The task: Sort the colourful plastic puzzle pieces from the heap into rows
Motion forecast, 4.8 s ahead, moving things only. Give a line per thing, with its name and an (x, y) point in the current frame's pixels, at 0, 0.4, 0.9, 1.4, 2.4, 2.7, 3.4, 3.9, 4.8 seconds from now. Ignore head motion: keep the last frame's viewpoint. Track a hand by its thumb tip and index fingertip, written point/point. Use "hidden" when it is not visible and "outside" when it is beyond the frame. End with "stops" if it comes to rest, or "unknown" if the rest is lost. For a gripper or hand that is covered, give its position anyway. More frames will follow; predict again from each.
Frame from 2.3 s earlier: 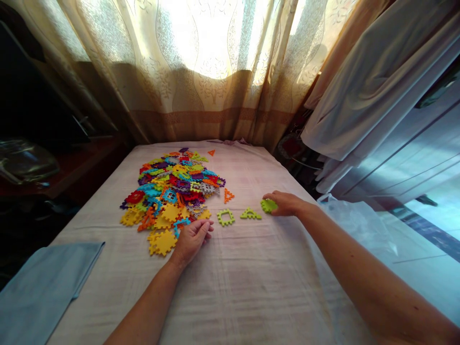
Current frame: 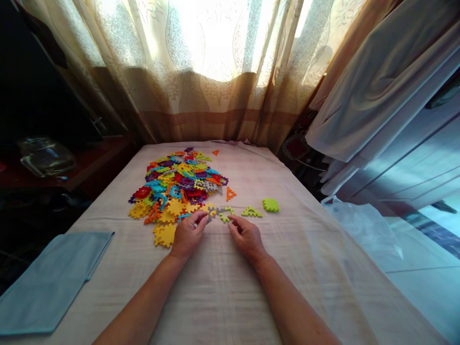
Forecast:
green square frame piece: (226, 214) (226, 214) (226, 214) (226, 214) (235, 209) stops
grey triangle piece: (216, 213) (221, 224) (244, 228) (245, 229) (254, 228) (254, 229) (253, 227) (247, 226) (247, 226)
left hand: (206, 217)/(207, 214) (213, 226)/(216, 223) (216, 229)/(221, 222) (228, 223)/(231, 214) (249, 219)/(250, 217) (238, 219)/(242, 208) (234, 209)/(234, 202) (221, 199)/(221, 193) (171, 219)/(168, 208)
right hand: (230, 225)/(226, 218) (229, 225)/(227, 226) (255, 227)/(255, 226) (253, 231)/(246, 225) (263, 229)/(259, 225) (263, 229)/(258, 225) (263, 229)/(258, 225) (262, 228)/(258, 224) (260, 223)/(256, 224)

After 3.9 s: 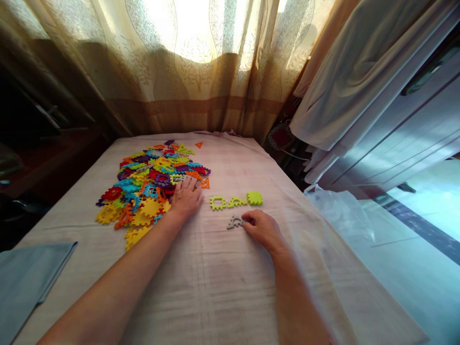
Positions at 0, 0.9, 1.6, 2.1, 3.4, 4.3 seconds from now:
yellow solid square piece: (149, 207) (149, 207) (149, 207) (149, 207) (191, 224) (249, 184)
left hand: (202, 196)/(203, 189) (144, 223)/(141, 210) (149, 211)/(145, 207) (144, 213)/(140, 210) (182, 226)/(183, 223) (170, 220)/(174, 215)
right hand: (245, 224)/(241, 219) (243, 219)/(239, 219) (243, 218)/(238, 218) (237, 226)/(237, 218) (200, 226)/(200, 225) (254, 187)/(254, 187)

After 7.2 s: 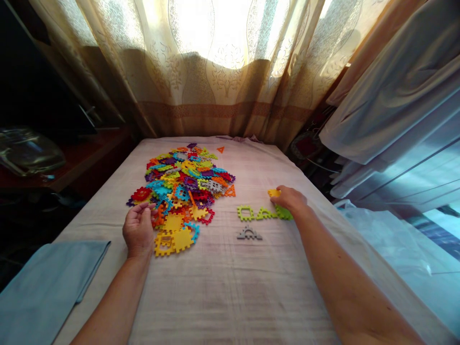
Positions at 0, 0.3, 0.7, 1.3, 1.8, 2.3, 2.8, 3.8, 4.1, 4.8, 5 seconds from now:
yellow solid square piece: (183, 239) (183, 239) (183, 239) (183, 239) (183, 239) (215, 223) (277, 193) stops
right hand: (273, 198)/(277, 191) (274, 199)/(276, 192) (274, 199)/(277, 191) (252, 198)/(250, 193) (186, 253)/(183, 226) (218, 232)/(218, 214) (280, 197)/(279, 187) (278, 201)/(272, 188) (278, 201)/(273, 188) (276, 211)/(292, 195) (276, 209)/(292, 195)

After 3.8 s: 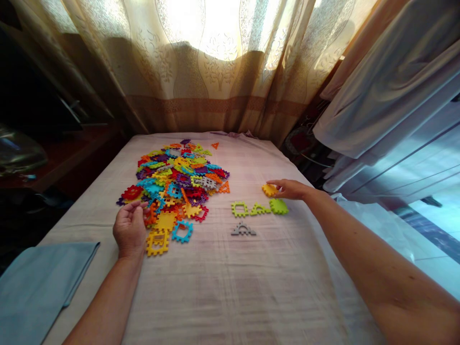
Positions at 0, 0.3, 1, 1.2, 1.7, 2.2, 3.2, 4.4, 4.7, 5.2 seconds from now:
green solid square piece stack: (278, 206) (278, 206) (278, 205) (277, 205) (277, 205) (278, 205) (277, 169) stops
green triangle piece: (259, 210) (259, 210) (259, 210) (259, 210) (259, 210) (259, 210) (259, 210) (265, 180) (263, 171) (261, 172)
right hand: (272, 197)/(266, 183) (272, 196)/(267, 184) (270, 207)/(285, 190) (269, 205)/(285, 190) (273, 206)/(284, 193) (273, 209)/(283, 194) (272, 171)/(282, 165) (265, 184)/(264, 177) (264, 172)/(264, 168) (264, 174)/(260, 175)

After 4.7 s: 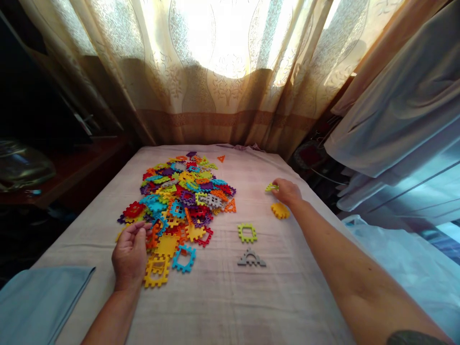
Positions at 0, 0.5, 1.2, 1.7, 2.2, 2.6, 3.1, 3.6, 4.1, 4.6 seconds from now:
green square frame piece: (247, 233) (247, 233) (248, 215) (250, 189) stops
grey triangle piece: (251, 260) (251, 260) (251, 260) (251, 260) (251, 260) (248, 258) (248, 232) (255, 214) stops
yellow solid square piece: (280, 213) (280, 213) (280, 213) (280, 213) (280, 213) (280, 213) (280, 213) (280, 214) (280, 215) (303, 215)
yellow solid square piece: (280, 211) (280, 211) (280, 211) (280, 211) (280, 211) (280, 211) (280, 211) (280, 212) (280, 213) (303, 214)
yellow solid square piece: (280, 209) (280, 209) (280, 209) (280, 209) (280, 209) (280, 209) (280, 209) (273, 210) (280, 211) (303, 211)
right hand: (273, 190)/(273, 185) (273, 192)/(269, 193) (249, 221)/(246, 208) (250, 194)/(249, 187) (242, 224)/(237, 222) (257, 256)/(253, 248) (253, 237)/(252, 232) (270, 211)/(271, 203) (277, 213)/(284, 207) (300, 213)/(307, 207)

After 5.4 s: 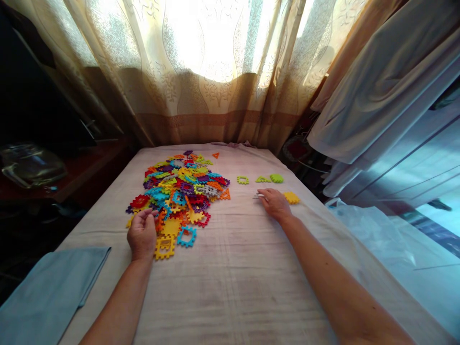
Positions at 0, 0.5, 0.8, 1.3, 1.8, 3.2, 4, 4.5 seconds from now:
grey triangle piece: (259, 196) (267, 200) (271, 199) stops
yellow solid square piece: (171, 227) (171, 227) (171, 227) (171, 227) hidden hidden hidden (177, 208)
left hand: (151, 215)/(151, 210) (151, 215)/(151, 210) (147, 216)/(147, 212) (148, 218)/(148, 214) (178, 230)/(180, 224) (166, 225)/(168, 216) (179, 218)/(181, 210) (176, 211)/(176, 210)
right hand: (260, 198)/(257, 192) (267, 200)/(262, 193) (226, 210)/(220, 207) (222, 217)/(216, 216) stops

